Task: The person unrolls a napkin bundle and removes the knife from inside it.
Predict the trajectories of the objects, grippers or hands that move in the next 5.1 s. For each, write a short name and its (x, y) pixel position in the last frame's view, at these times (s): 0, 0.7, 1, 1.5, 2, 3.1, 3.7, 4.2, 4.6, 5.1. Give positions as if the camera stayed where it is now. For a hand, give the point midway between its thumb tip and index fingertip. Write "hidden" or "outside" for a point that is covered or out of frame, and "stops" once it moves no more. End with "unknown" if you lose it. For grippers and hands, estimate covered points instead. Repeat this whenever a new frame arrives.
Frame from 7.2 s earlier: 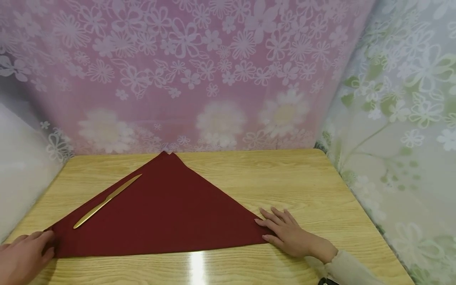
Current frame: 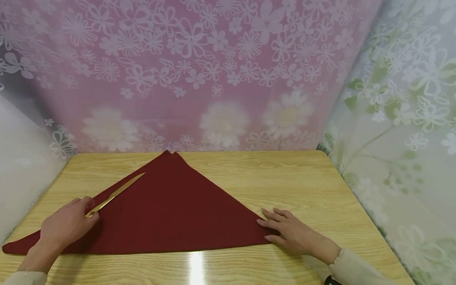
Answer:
gold table knife: (112, 198) (112, 197) (112, 197) (112, 198) (112, 198) (111, 196) (111, 195) (129, 188) (148, 182) (176, 178)
left hand: (101, 210) (103, 211) (105, 212) (105, 211) (104, 209) (106, 209) (105, 208) (121, 198) (141, 192) (175, 183)

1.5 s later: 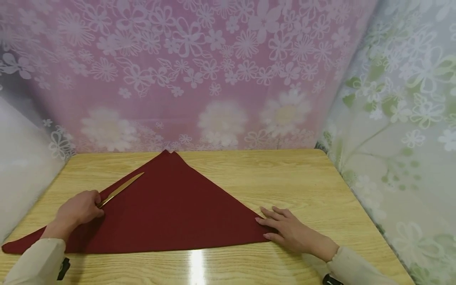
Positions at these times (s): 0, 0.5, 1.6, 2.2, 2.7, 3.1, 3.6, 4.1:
gold table knife: (110, 198) (111, 197) (110, 196) (110, 194) (127, 187) (146, 182) (174, 177) (207, 174)
left hand: (104, 211) (102, 209) (105, 209) (104, 208) (120, 198) (139, 191) (174, 182) (200, 178)

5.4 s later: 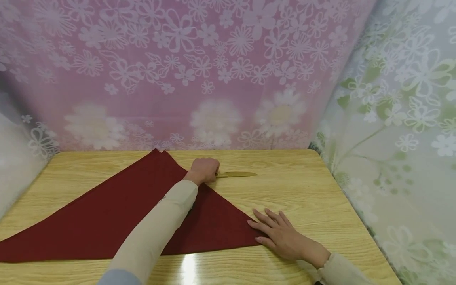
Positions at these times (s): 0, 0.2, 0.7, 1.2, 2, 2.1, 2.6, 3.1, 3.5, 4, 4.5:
left hand: (218, 175) (219, 176) (217, 174) (218, 173) (221, 170) (220, 169) (186, 172) (141, 178) (122, 181) (134, 184) (143, 187)

